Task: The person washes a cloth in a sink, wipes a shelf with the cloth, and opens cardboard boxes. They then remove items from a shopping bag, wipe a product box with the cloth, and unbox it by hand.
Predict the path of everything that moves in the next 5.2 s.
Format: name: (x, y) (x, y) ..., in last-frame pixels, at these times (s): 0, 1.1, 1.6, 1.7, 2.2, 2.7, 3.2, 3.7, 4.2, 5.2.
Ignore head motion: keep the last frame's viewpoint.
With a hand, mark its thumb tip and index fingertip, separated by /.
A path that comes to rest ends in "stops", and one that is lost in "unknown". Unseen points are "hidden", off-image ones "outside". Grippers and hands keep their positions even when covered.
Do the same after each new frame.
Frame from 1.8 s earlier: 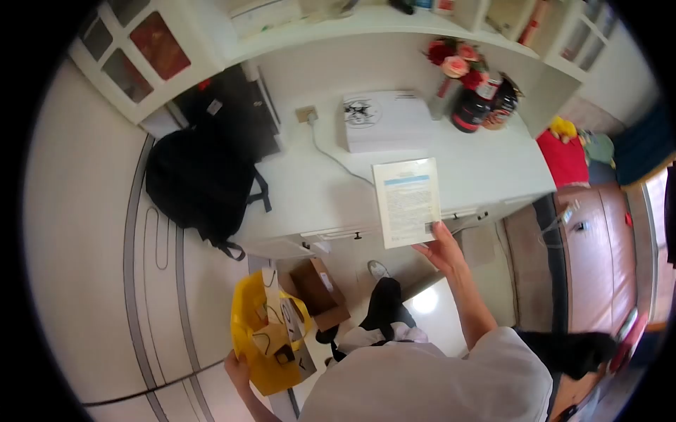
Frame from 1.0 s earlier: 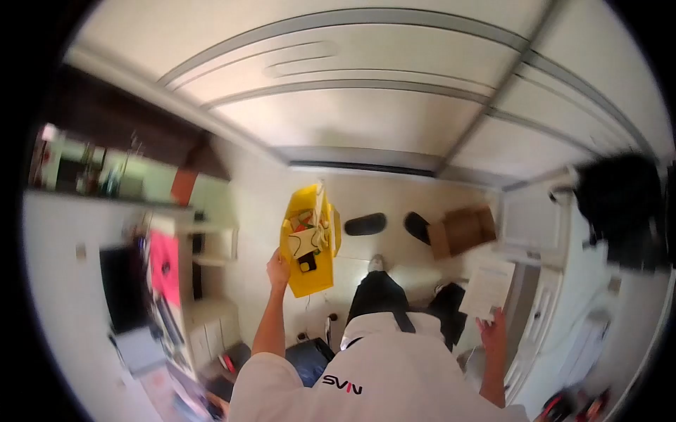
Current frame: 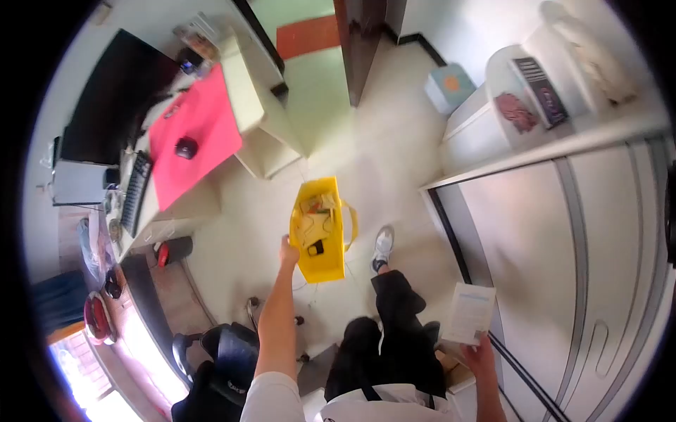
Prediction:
white product box with blue logo: (469, 313) (382, 117) (402, 71) (400, 67) (362, 28) (319, 25) (294, 31) (273, 37) (272, 28) outside
yellow shopping bag: (318, 229) (299, 210) stops
mauve cloth: (515, 111) (515, 111) (514, 108) (510, 103) (384, 15) (344, 20) (395, 27) outside (222, 33) (382, 6)
left hand: (296, 239)/(290, 231) (344, 125)/(359, 131) (382, 61)/(386, 69) (379, 55)/(387, 65) (351, 30)/(355, 39) (305, 26)/(313, 36) (251, 31)/(277, 31) (243, 39)/(261, 35) (189, 55)/(242, 27) (176, 20)/(209, 6)
right hand: (485, 333)/(478, 329) (417, 126)/(411, 132) (511, 108)/(521, 111) (507, 100)/(512, 103) (372, 26)/(381, 11) (339, 35)/(343, 10) (395, 5)/(382, 12) outside (223, 62)/(200, 28) outside

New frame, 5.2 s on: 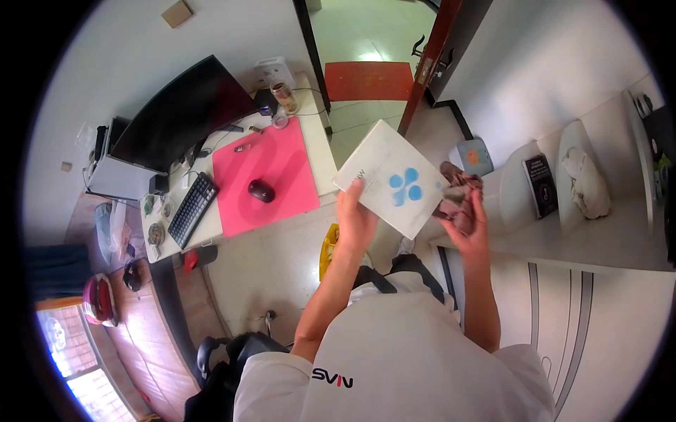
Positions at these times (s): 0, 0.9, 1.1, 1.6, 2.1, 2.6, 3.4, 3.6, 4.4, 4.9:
white product box with blue logo: (391, 179) (430, 229) (425, 237) (415, 235) (415, 218) (400, 208) (396, 221) (392, 229) (365, 306) (331, 344)
mauve cloth: (459, 198) (401, 197) (381, 192) (386, 187) (453, 200) (447, 212) (428, 217) (423, 220) (394, 280) (361, 315)
left hand: (358, 179)/(369, 162) (427, 265)/(408, 230) (416, 271)/(402, 250) (417, 281)/(407, 263) (403, 260)/(388, 231) (380, 233)/(370, 220) (371, 259)/(365, 244) (384, 271)/(368, 259) (356, 339)/(340, 335) (329, 387)/(315, 376)
right hand: (477, 193)/(462, 179) (421, 203)/(401, 210) (409, 192)/(387, 204) (413, 197)/(393, 201) (454, 188)/(444, 180) (443, 203)/(441, 200) (422, 213)/(414, 210) (418, 218)/(413, 215) (385, 280)/(379, 279) (353, 319)/(350, 313)

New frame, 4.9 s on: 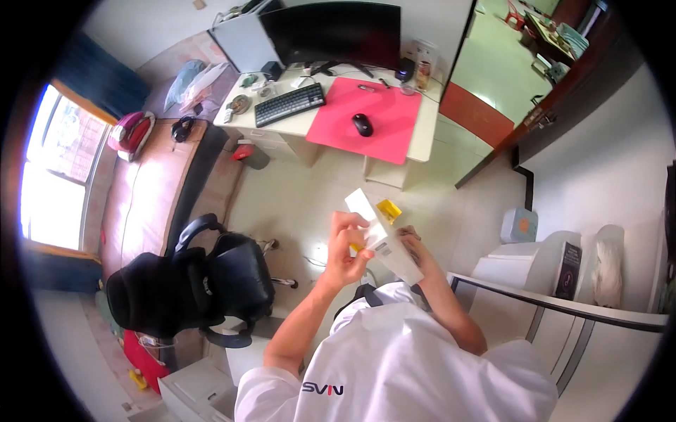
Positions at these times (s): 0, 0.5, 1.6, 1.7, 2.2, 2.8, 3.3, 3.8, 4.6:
white product box with blue logo: (382, 236) (364, 234) (505, 190) (519, 191) (517, 180) (543, 170) (563, 149) (526, 156) (511, 130)
mauve cloth: (409, 241) (405, 233) (500, 203) (510, 207) (513, 202) (537, 227) (542, 231) (505, 264) (516, 267)
left hand: (376, 252)/(362, 241) (356, 271)/(342, 256) (516, 210)/(501, 176) (534, 209)/(522, 176) (515, 154)/(526, 150) (552, 135)/(555, 145) (555, 120)/(557, 124) (522, 136)/(520, 140) (484, 123)/(487, 123)
right hand: (402, 239)/(399, 235) (392, 235)/(389, 229) (511, 199)/(505, 199) (519, 204)/(515, 204) (520, 197)/(513, 195) (545, 206)/(543, 208) (566, 216)/(561, 213) (523, 255)/(518, 254) (524, 141)/(522, 139)

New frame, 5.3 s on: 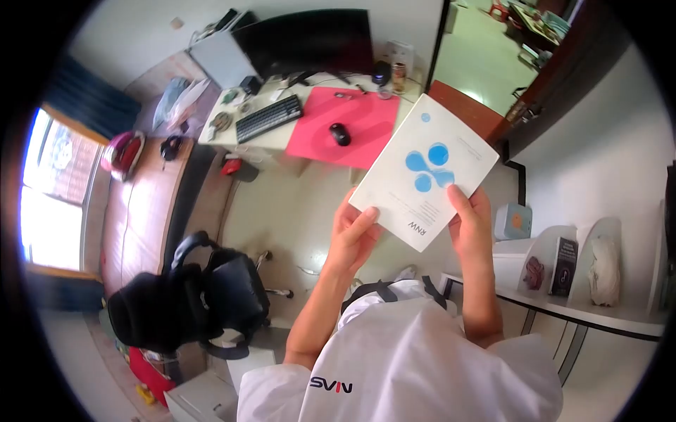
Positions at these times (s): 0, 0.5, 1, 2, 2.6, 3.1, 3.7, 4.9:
white product box with blue logo: (425, 172) (310, 237) (296, 246) (290, 274) (288, 272) (291, 270) (306, 269) (327, 262)
left hand: (371, 208)/(376, 182) (283, 252)/(261, 221) (266, 255)/(253, 247) (249, 262)/(230, 246) (246, 260)/(237, 243) (247, 260)/(249, 246) (247, 260)/(248, 246) (271, 243)/(269, 241)
right hand: (454, 186)/(448, 170) (350, 217)/(335, 216) (334, 245)/(344, 218) (312, 263)/(316, 247) (303, 271)/(321, 252) (305, 264)/(322, 249) (318, 246)/(324, 236) (336, 230)/(334, 228)

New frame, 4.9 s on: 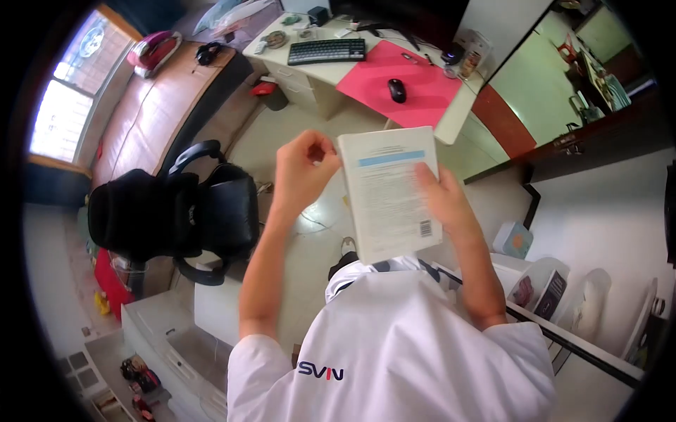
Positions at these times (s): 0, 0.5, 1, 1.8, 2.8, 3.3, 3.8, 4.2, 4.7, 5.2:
white product box with blue logo: (391, 194) (407, 182) (400, 181) (366, 189) (284, 237) (252, 248) (268, 236) (292, 209) (288, 205) (306, 200)
left hand: (331, 154)/(330, 151) (384, 243)/(383, 230) (405, 254)/(407, 243) (415, 244)/(398, 250) (258, 233)/(250, 229) (219, 246)/(220, 245) (237, 232)/(235, 238) (260, 195)/(262, 196) (256, 190)/(256, 199) (281, 225)/(284, 220)
right hand: (421, 162)/(408, 162) (427, 159)/(401, 168) (419, 162)/(391, 170) (375, 195)/(352, 208) (304, 235)/(289, 245) (273, 242)/(262, 252) (279, 229)/(267, 245) (303, 212)/(289, 224) (305, 209)/(293, 220) (321, 188)/(318, 195)

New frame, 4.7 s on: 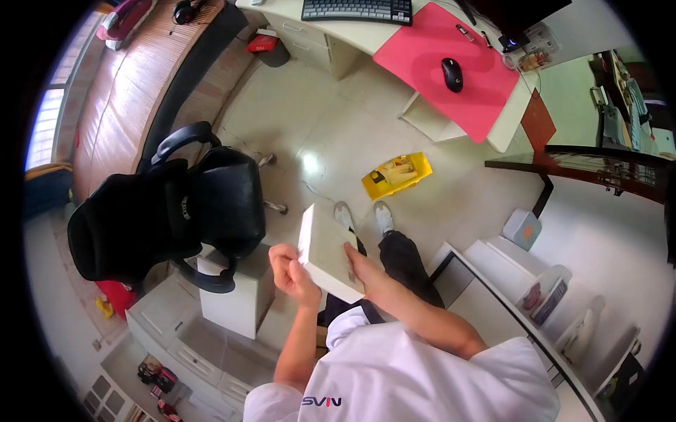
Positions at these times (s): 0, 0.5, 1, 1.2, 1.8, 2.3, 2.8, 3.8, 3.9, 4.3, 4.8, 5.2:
white product box with blue logo: (331, 254) (346, 233) (402, 230) (411, 222) (349, 224) (354, 223) (355, 220) (351, 215) (351, 213) stops
stack of white sachets: hidden hidden hidden hidden (391, 175) (388, 187) (395, 184) (388, 183) (388, 184) (396, 193) (385, 192) (385, 196)
left hand: (294, 259)/(295, 267) (320, 272)/(322, 264) (387, 257)/(391, 249) (400, 224)/(402, 220) (348, 226)/(342, 227) (352, 227)/(347, 227) (354, 225)/(350, 223) (350, 218)/(344, 217) (350, 216)/(343, 216) (350, 211)/(343, 212) stops
right hand: (345, 244)/(329, 255) (364, 217)/(356, 217) (413, 218)/(404, 224) (421, 214)/(411, 215) (390, 166)/(392, 161) (393, 188)/(390, 187) (401, 192)/(399, 187) (390, 172)/(391, 165) (388, 175)/(390, 166) (404, 176)/(408, 170) (397, 195)/(399, 191) (394, 204)/(394, 199)

